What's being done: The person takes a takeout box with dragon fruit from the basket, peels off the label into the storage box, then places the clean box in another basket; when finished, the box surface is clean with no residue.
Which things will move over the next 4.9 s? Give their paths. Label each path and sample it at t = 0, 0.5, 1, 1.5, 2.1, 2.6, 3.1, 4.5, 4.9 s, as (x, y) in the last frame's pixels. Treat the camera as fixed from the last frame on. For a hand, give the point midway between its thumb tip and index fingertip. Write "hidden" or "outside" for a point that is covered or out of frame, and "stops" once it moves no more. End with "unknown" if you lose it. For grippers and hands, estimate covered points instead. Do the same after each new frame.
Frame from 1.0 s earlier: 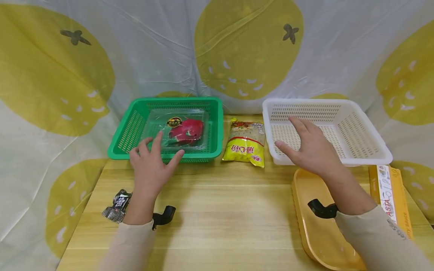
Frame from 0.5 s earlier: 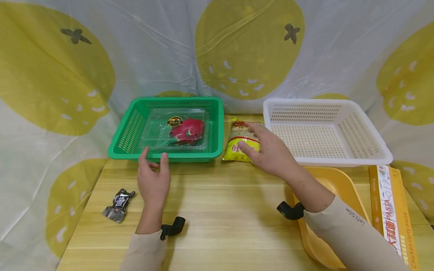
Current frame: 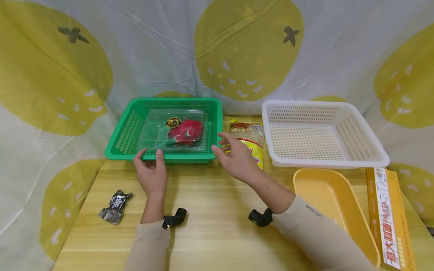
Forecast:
clear plastic takeout box with dragon fruit: (174, 131) (174, 131) (174, 131) (174, 131) (170, 132) (172, 124) (195, 119) (246, 182) (243, 198)
black and gold sticker label: (173, 122) (173, 122) (173, 122) (173, 122) (167, 125) (170, 115) (193, 109) (248, 173) (244, 190)
right hand: (209, 140) (191, 131) (187, 120) (183, 124) (177, 129) (182, 119) (208, 114) (273, 184) (268, 200)

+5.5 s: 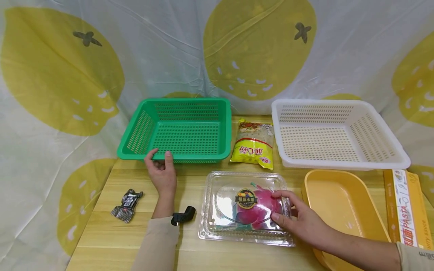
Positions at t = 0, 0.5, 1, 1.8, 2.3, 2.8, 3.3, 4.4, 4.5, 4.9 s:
left hand: (157, 151) (157, 150) (161, 154) (214, 182) (217, 184) (217, 183) unknown
right hand: (268, 207) (267, 205) (266, 186) (239, 191) stops

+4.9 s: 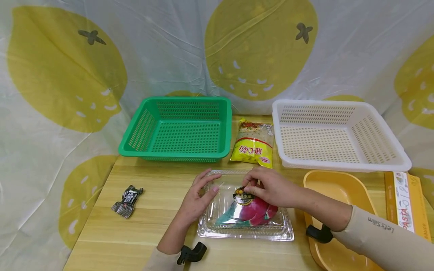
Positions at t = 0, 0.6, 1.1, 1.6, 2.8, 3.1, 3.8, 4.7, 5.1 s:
black and gold sticker label: (243, 196) (244, 197) (245, 197) (245, 197) (247, 197) (254, 191) (289, 178) (324, 202) (323, 199)
right hand: (240, 191) (241, 194) (243, 193) (244, 193) (250, 195) (252, 186) (291, 180) (327, 203) (325, 202)

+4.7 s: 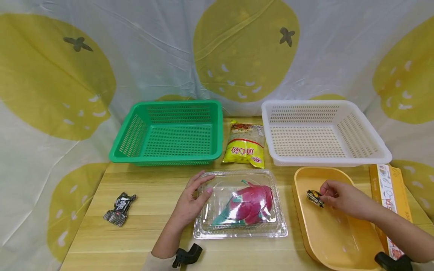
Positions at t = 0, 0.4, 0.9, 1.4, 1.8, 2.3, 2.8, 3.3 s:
clear plastic takeout box with dragon fruit: (240, 204) (240, 204) (240, 204) (240, 204) (240, 204) (241, 205) (234, 202) (238, 183)
right hand: (317, 198) (315, 198) (314, 191) (331, 167) (338, 161) stops

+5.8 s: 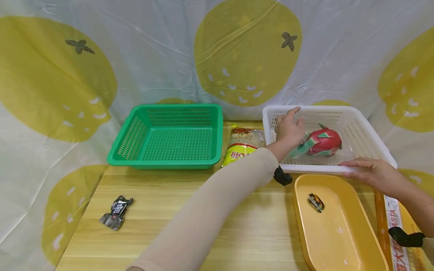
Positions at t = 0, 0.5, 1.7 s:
left hand: (298, 112) (292, 115) (240, 141)

